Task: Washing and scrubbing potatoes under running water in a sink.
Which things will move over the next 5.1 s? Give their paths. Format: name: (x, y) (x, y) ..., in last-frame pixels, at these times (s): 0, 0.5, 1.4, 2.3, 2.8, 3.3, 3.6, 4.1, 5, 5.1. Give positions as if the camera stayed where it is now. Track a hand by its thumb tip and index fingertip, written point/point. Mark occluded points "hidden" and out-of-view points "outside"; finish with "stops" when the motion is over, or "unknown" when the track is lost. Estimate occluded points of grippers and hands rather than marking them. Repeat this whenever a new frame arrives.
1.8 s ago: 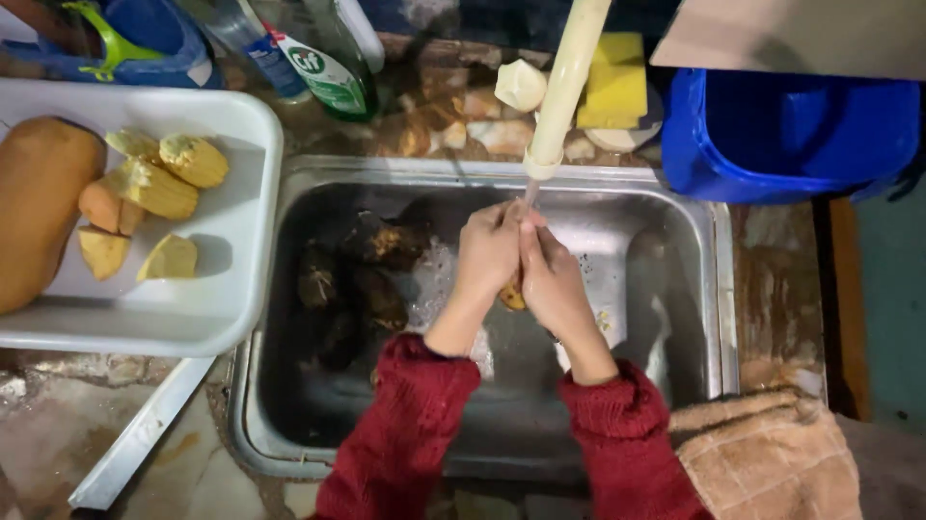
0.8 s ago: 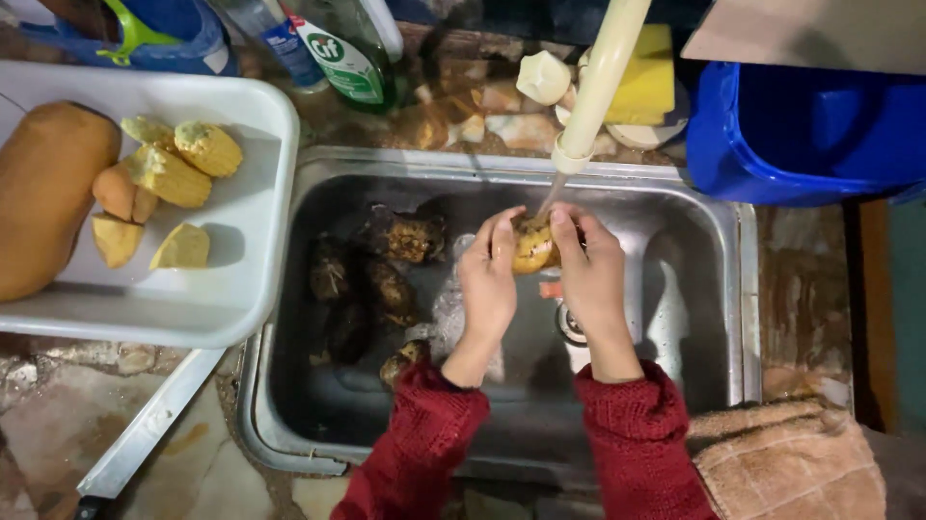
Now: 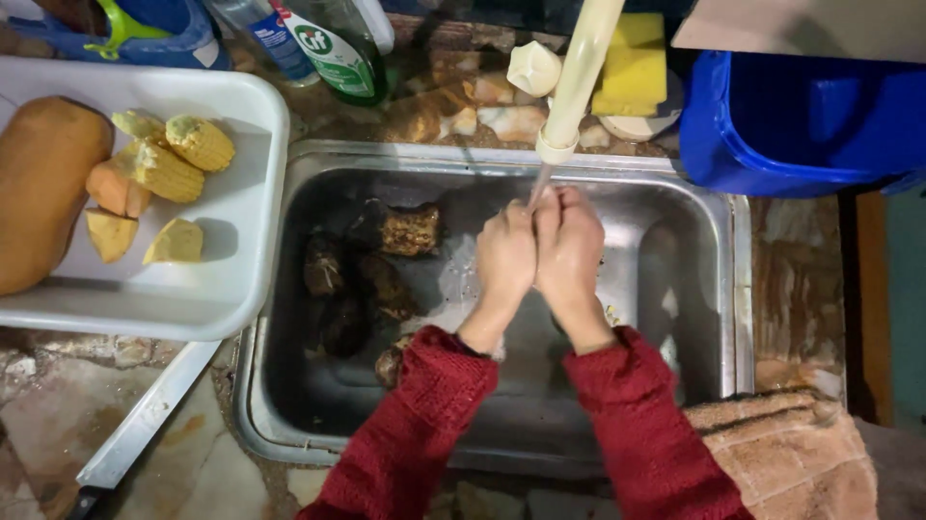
yellow potato: (524, 242) (522, 246) (524, 239) (492, 279) (490, 274) (510, 273) (505, 272) (498, 261) (511, 270) (495, 256)
small orange scrub brush: hidden hidden hidden (479, 240) (486, 225) (504, 222) (504, 224) (500, 235) (507, 237) (479, 266)
left hand: (525, 202)/(533, 223) (507, 211)/(536, 233) (526, 255)/(520, 233) (513, 273)/(488, 227) (512, 273)/(490, 227) (529, 292)/(502, 235) (527, 294)/(495, 239) (523, 287)/(498, 250) (533, 290)/(508, 253) (523, 287)/(502, 237)
right hand: (552, 192)/(549, 200) (542, 192)/(534, 201) (580, 209)/(555, 209) (487, 247)/(486, 222) (497, 236)/(496, 222) (522, 234)/(522, 222) (518, 230)/(523, 224) (515, 241)/(517, 231) (518, 253)/(513, 236) (506, 265)/(501, 246)

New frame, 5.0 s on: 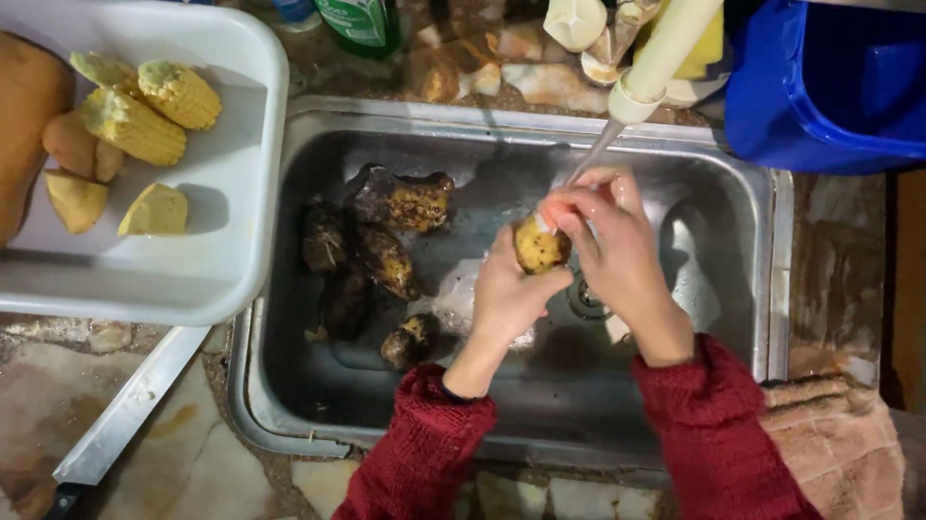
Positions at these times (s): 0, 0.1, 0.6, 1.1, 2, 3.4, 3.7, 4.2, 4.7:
yellow potato: (541, 246) (525, 230) (538, 237) (534, 243) (536, 245) (527, 236) (527, 230) (529, 248) (531, 217)
small orange scrub brush: (554, 212) (523, 246) (566, 188) (561, 201) (553, 199) (550, 233) (555, 205) (537, 205) (577, 214)
left hand: (567, 268)/(537, 226) (556, 264)/(531, 209) (560, 265)/(529, 193) (553, 253)/(530, 195) (545, 249)/(526, 200) (501, 212)/(529, 206) (497, 210)/(532, 205) (500, 208)/(540, 199) (509, 208)/(502, 184)
right hand: (554, 228)/(548, 209) (542, 241)/(537, 220) (576, 200)/(572, 191) (570, 197)/(566, 189) (559, 213)/(558, 198) (558, 227)/(557, 212) (564, 204)/(561, 187) (549, 211)/(548, 191) (580, 214)/(579, 200)

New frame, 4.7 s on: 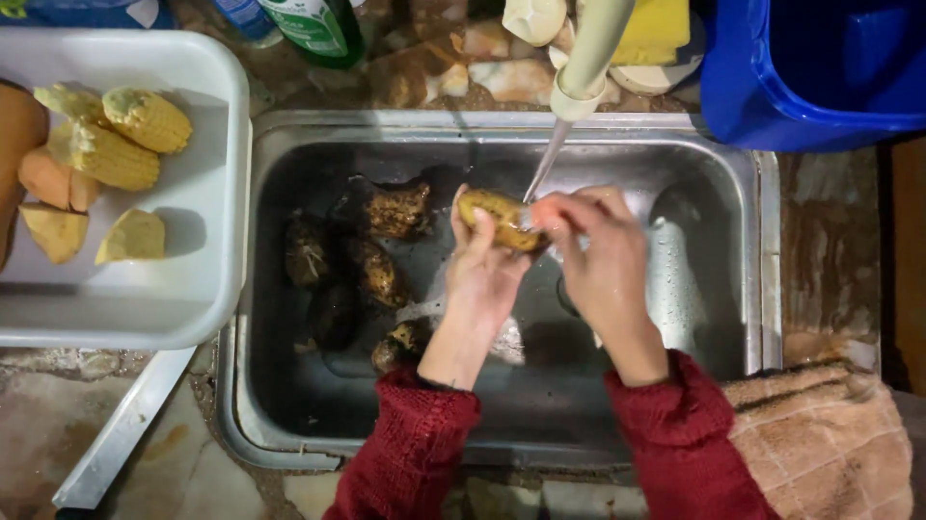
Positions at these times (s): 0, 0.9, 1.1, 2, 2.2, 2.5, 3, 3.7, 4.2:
small orange scrub brush: (540, 215) (544, 202) (538, 209) (545, 206) (517, 213) (530, 221) (506, 228) (515, 224) (556, 205)
left hand: (476, 212)/(472, 188) (483, 223)/(465, 203) (477, 225)/(461, 202) (493, 219)/(468, 207) (492, 223)/(468, 214) (470, 219)/(470, 212) (471, 223)/(473, 205) (474, 222)/(477, 206) (522, 240)/(492, 205)
right hand: (542, 215)/(541, 201) (540, 210)/(539, 199) (544, 212)/(542, 202) (545, 211)/(544, 199) (528, 217)/(530, 204) (538, 225)/(537, 209) (527, 233)/(526, 217) (520, 232)/(522, 217) (553, 216)/(553, 199)

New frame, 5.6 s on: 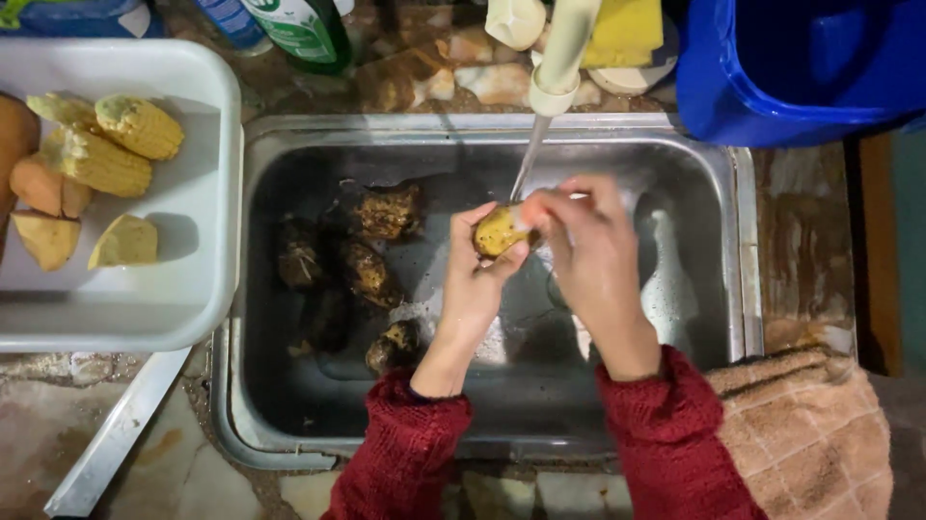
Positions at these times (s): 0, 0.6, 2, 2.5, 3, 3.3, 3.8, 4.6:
yellow potato: (502, 231) (506, 222) (485, 222) (487, 226) (494, 220) (493, 221) (494, 229) (495, 221)
small orange scrub brush: (534, 211) (560, 187) (487, 235) (486, 236) (473, 252) (479, 249) (487, 239) (490, 243)
left hand: (518, 250)/(495, 207) (512, 254)/(488, 197) (517, 271)/(490, 192) (521, 269)/(490, 192) (515, 259)/(500, 197) (520, 258)/(495, 197) (528, 262)/(497, 197) (527, 245)/(489, 191)
right hand: (532, 222)/(530, 206) (559, 193)/(549, 187) (504, 234)/(498, 220) (508, 236)/(496, 220) (489, 246)/(480, 234) (500, 244)/(495, 231) (508, 245)/(500, 220) (507, 243)/(497, 225)

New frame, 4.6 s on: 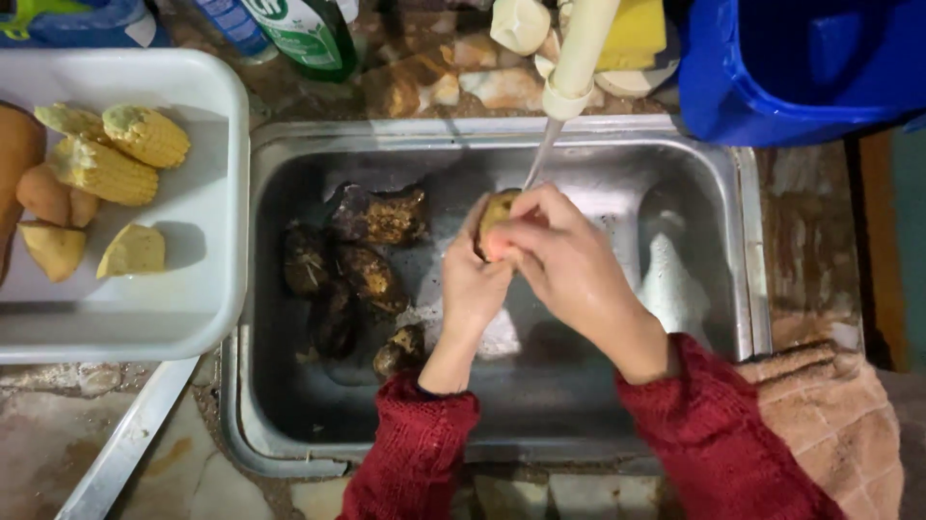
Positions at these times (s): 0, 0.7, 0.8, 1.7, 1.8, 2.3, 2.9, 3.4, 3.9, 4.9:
yellow potato: (498, 222) (497, 232) (511, 238) (508, 232) (498, 243) (513, 238) (504, 227) stops
small orange scrub brush: (496, 244) (515, 218) (538, 190) (532, 191) (500, 213) (555, 200) hidden hidden hidden hidden
left hand: (531, 245)/(491, 193) (526, 262)/(496, 200) (532, 269)/(502, 206) (517, 258)/(479, 197) (518, 250)/(476, 193) (529, 279)/(497, 195) (523, 270)/(498, 191) stops
right hand: (513, 244)/(502, 226) (525, 220)/(523, 200) (538, 206)/(536, 188) (540, 204)/(529, 187) (516, 217)/(505, 205) (556, 202)/(555, 195) (506, 205)/(510, 180) (521, 206)/(501, 186) stops

